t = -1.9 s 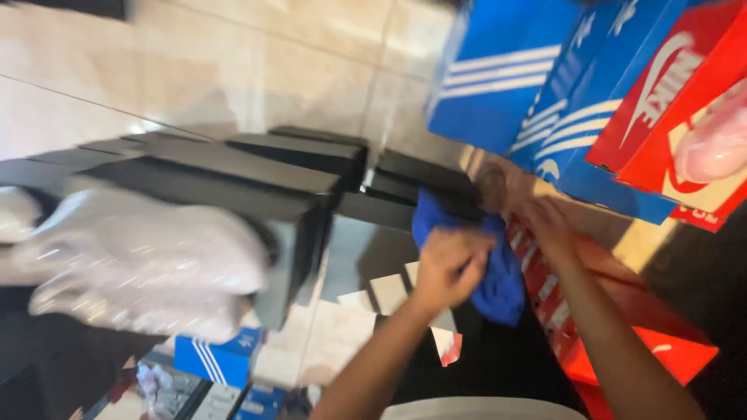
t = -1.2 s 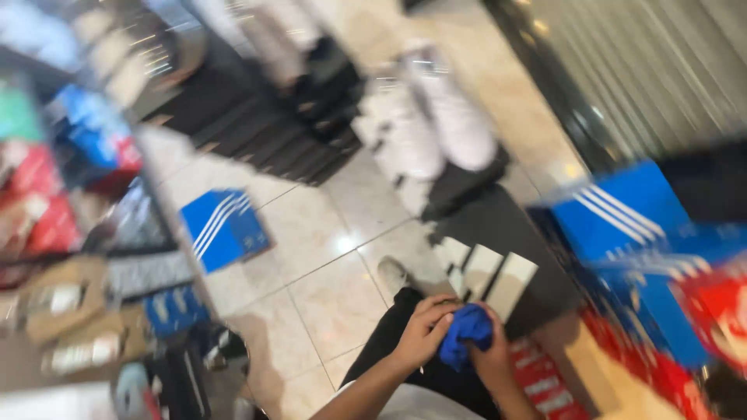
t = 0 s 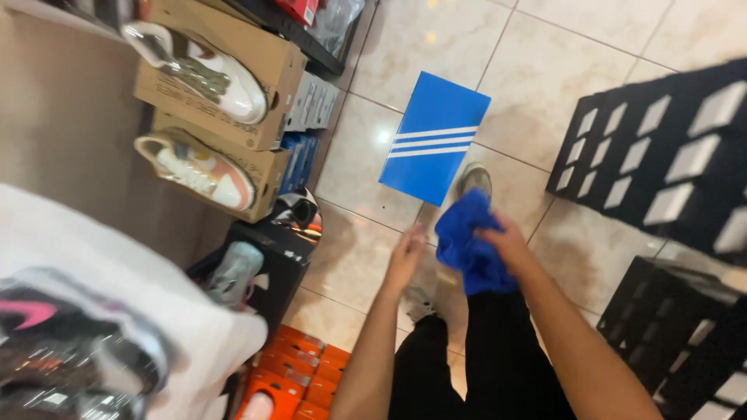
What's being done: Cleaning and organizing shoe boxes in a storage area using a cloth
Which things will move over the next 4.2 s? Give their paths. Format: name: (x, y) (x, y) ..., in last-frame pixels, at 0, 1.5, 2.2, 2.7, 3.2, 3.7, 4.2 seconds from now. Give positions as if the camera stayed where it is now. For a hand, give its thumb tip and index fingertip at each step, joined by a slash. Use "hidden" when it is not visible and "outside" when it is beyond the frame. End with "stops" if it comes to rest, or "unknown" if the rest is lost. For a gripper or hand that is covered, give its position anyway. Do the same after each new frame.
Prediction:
blue cleaning cloth: (473, 241) outside outside outside outside outside outside
blue Adidas shoe box: (434, 139) outside outside outside outside outside outside
left hand: (424, 242)/(420, 225) outside outside outside outside outside outside
right hand: (472, 233)/(483, 210) outside outside outside outside outside outside

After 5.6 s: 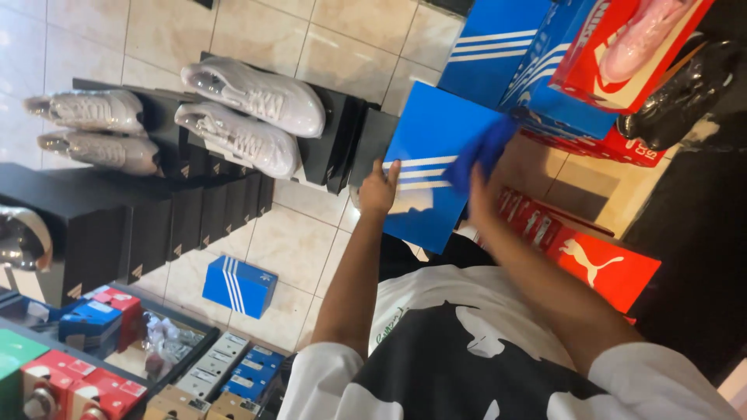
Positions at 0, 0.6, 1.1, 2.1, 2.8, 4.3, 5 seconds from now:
blue cleaning cloth: (481, 154) (472, 152) (447, 220) (427, 182) (405, 162) (535, 193) (518, 128)
blue Adidas shoe box: (438, 167) (433, 162) (428, 143) (431, 150) (436, 152) (465, 169) (455, 175)
left hand: (400, 164)/(386, 162) (396, 165)/(383, 170) (399, 156)/(387, 162) (442, 210)/(423, 172) (383, 182)/(389, 181) (549, 207)/(545, 186) (523, 122)/(509, 111)
right hand: (476, 166)/(485, 165) (460, 165)/(475, 159) (461, 211)/(456, 218) (463, 157)/(502, 127) (461, 144)/(482, 135) (580, 206)/(563, 201) (559, 211)/(551, 216)

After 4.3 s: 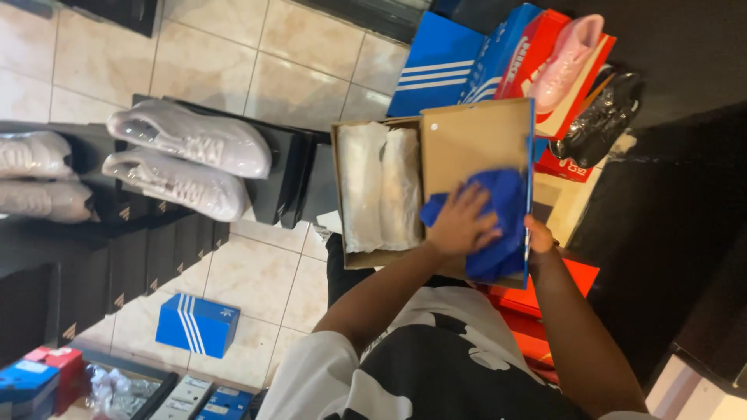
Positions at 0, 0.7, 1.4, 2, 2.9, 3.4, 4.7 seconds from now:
blue cleaning cloth: (490, 219) (469, 158) (485, 226) (305, 280) (316, 287) (385, 250) (363, 226)
blue Adidas shoe box: (426, 190) (417, 197) (414, 194) (363, 208) (404, 230) (518, 179) (408, 99)
left hand: (503, 233)/(498, 213) (474, 153)/(460, 142) (491, 235)/(496, 219) (277, 248)/(285, 274) (345, 251)/(348, 233) (407, 200)/(401, 170) (340, 162)/(340, 152)
right hand: (534, 220)/(518, 216) (515, 227)/(509, 231) (514, 211)/(503, 219) (329, 252)/(347, 206) (438, 274)/(457, 241) (571, 259)/(573, 216) (481, 127)/(530, 104)

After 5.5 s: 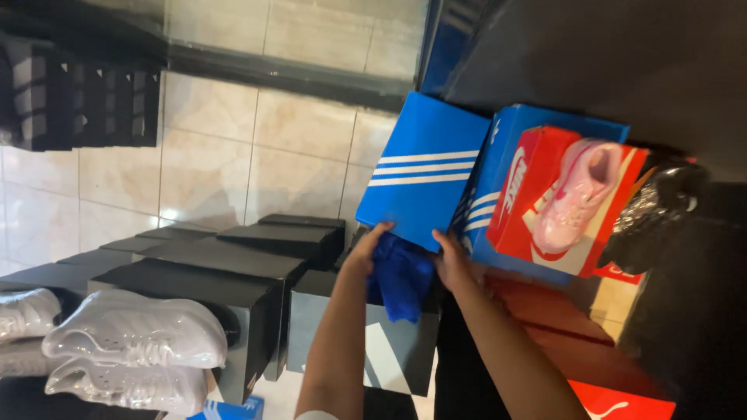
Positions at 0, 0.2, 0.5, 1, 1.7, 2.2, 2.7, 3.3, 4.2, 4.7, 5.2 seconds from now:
blue cleaning cloth: (400, 275) (379, 260) (381, 236) (370, 240) (351, 243) (352, 287) (309, 379) outside outside outside outside
blue Adidas shoe box: (424, 170) (429, 169) (430, 161) (431, 163) (430, 168) (416, 193) stops
blue Adidas shoe box: (228, 409) (228, 409) (228, 409) (228, 409) (228, 409) (228, 409) (228, 409) (228, 409) (228, 409) (233, 417) outside
left hand: (392, 220)/(383, 223) (368, 211)/(342, 204) (382, 210)/(371, 201) (385, 217)/(376, 208) (382, 216)/(375, 194) (358, 294)/(346, 273) (350, 376)/(347, 355) outside outside outside outside
right hand: (436, 229)/(443, 219) (445, 226)/(451, 225) (453, 216)/(444, 220) (456, 225)/(438, 226) (451, 228)/(443, 225) (416, 308)/(431, 281) (403, 353)/(432, 330) outside outside outside/(181, 417) outside

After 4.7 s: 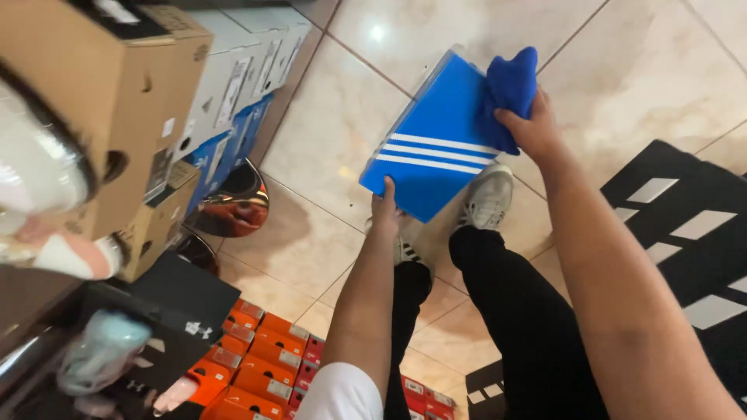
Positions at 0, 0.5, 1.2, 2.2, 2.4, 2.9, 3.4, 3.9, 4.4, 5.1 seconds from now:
blue cleaning cloth: (509, 99) (566, 216) outside outside outside outside outside outside outside outside
blue Adidas shoe box: (434, 140) (427, 206) outside outside outside outside outside outside outside outside
left hand: (391, 166)/(385, 181) (347, 229)/(329, 225) outside outside outside outside outside outside outside outside
right hand: (492, 113)/(521, 81) (559, 232)/(570, 203) outside outside outside outside outside outside outside outside

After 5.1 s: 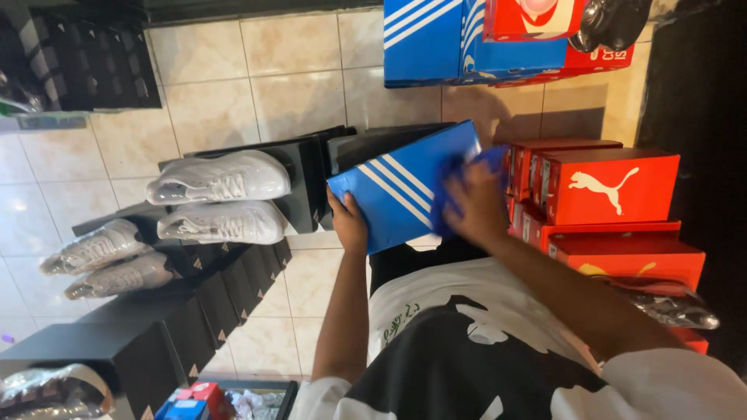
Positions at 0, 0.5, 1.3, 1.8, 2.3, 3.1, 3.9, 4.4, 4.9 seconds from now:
blue cleaning cloth: (467, 189) (497, 201) (457, 224) (420, 230) (384, 249) (356, 261) (359, 175) (326, 188) (323, 192)
blue Adidas shoe box: (406, 187) (410, 183) (421, 197) (428, 196) (432, 185) (418, 202) stops
left hand: (349, 194)/(329, 184) (347, 192)/(329, 184) (399, 171)/(388, 157) (406, 167)/(394, 154) (409, 159)/(396, 145) (357, 255)/(336, 251) (422, 139)/(414, 144) (377, 149)/(367, 159) (370, 184)/(352, 166)
right hand: (449, 207)/(447, 178) (503, 187)/(513, 186) (422, 224)/(441, 222) (405, 232)/(421, 223) (387, 252)/(378, 243) (441, 181)/(464, 110) (430, 183)/(450, 126) (431, 182)/(467, 112) (446, 165)/(461, 122)

